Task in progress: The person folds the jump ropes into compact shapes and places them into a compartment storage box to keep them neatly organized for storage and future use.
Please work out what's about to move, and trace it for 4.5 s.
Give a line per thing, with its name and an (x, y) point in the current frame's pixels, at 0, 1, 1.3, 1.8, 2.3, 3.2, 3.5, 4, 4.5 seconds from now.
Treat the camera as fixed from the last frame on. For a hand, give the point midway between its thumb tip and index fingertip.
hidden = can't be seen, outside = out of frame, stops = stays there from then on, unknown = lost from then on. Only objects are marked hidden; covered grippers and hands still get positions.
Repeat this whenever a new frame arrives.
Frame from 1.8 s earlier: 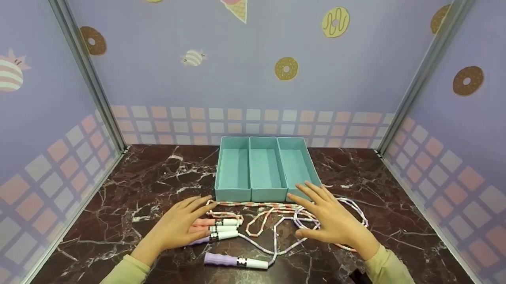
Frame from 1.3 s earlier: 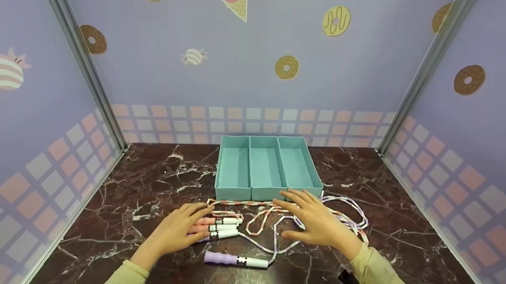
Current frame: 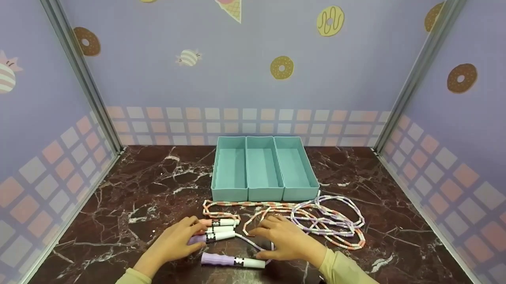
purple and white beaded jump rope: (258, 247) (258, 247) (246, 239) (246, 237) (245, 235) (241, 240) (239, 239) (237, 239) (235, 239)
left hand: (203, 234) (202, 237) (204, 236) (207, 236) (211, 235) (223, 232) (225, 235) (227, 237) (232, 240)
right hand: (250, 241) (249, 257) (249, 259) (251, 256) (253, 251) (250, 238) (250, 231) stops

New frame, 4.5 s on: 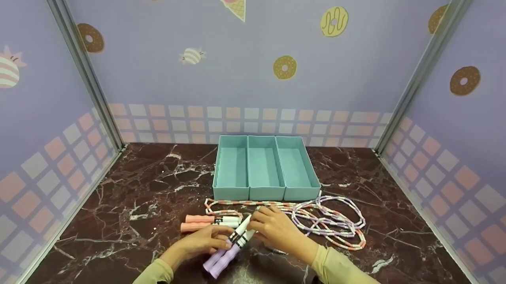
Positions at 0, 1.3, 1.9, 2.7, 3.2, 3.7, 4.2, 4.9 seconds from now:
purple and white beaded jump rope: (240, 237) (240, 236) (241, 234) (239, 224) (239, 210) (239, 197) (238, 187) (233, 173)
left hand: (233, 238) (238, 240) (238, 239) (233, 232) (231, 221) (229, 210) (228, 200) (221, 184)
right hand: (249, 228) (248, 226) (249, 226) (253, 212) (264, 209) (267, 210) (273, 210) (283, 204)

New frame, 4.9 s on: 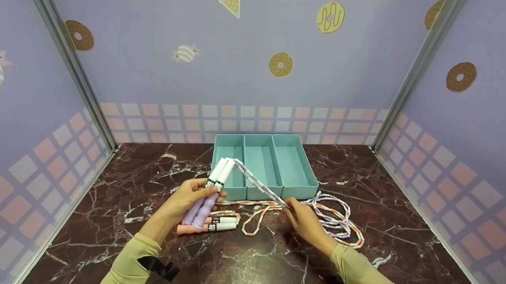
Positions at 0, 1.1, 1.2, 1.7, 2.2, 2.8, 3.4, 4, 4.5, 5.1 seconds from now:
purple and white beaded jump rope: (229, 174) (239, 192) (239, 193) (249, 201) (256, 211) (256, 223) (261, 229) (263, 230) (265, 235) (267, 224)
left hand: (218, 185) (238, 198) (239, 199) (248, 210) (256, 218) (260, 219) (261, 218) (259, 227) (256, 238) (262, 225)
right hand: (281, 204) (272, 200) (272, 200) (269, 206) (263, 209) (254, 213) (251, 214) (252, 215) (256, 220) (261, 206)

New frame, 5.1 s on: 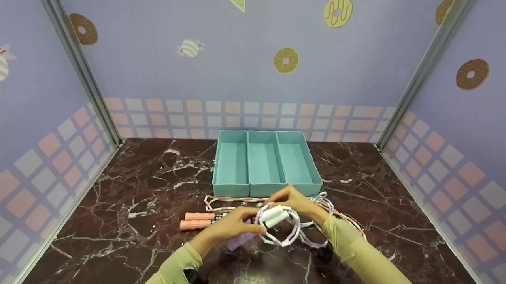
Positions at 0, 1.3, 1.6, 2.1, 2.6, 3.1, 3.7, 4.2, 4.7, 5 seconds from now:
purple and white beaded jump rope: (270, 222) (246, 189) (244, 187) (241, 189) (245, 193) (260, 206) (270, 227) (276, 232) (275, 214) (268, 202)
left hand: (265, 222) (239, 186) (233, 185) (231, 188) (234, 188) (243, 200) (255, 223) (264, 234) (265, 215) (260, 202)
right hand: (264, 203) (272, 208) (273, 211) (273, 219) (277, 224) (282, 210) (271, 200) (267, 189) (263, 185) (267, 190)

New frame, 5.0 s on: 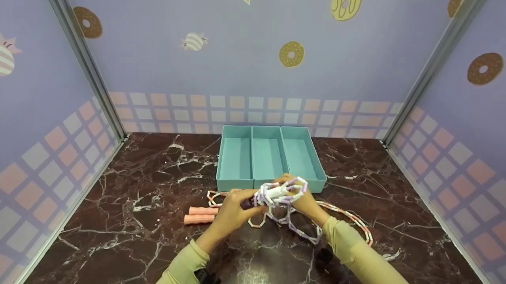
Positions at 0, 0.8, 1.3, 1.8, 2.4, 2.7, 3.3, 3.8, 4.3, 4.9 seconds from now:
purple and white beaded jump rope: (272, 197) (257, 178) (245, 173) (239, 167) (238, 164) (239, 164) (253, 182) (267, 210) (274, 226) (273, 209)
left hand: (263, 198) (250, 176) (243, 171) (237, 168) (233, 162) (232, 159) (245, 178) (255, 204) (266, 220) (263, 205)
right hand: (271, 186) (265, 193) (263, 207) (271, 212) (278, 206) (280, 201) (283, 204) (279, 195) (276, 187) (272, 186)

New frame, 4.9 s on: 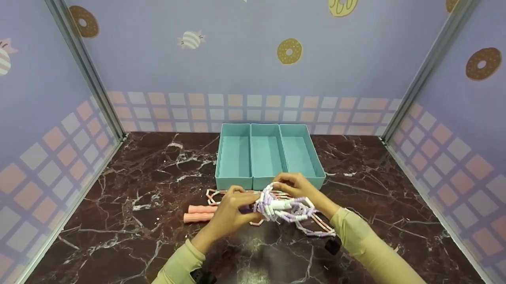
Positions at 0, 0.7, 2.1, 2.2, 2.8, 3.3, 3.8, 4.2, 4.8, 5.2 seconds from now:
purple and white beaded jump rope: (272, 207) (252, 177) (244, 175) (247, 178) (266, 208) (277, 226) (280, 221) (278, 206) (258, 178) (254, 173)
left hand: (261, 202) (247, 176) (234, 173) (237, 176) (252, 204) (267, 223) (268, 217) (266, 204) (252, 179) (247, 175)
right hand: (271, 183) (269, 191) (279, 204) (280, 203) (278, 188) (278, 185) (277, 188) (277, 192) (269, 193) (271, 195)

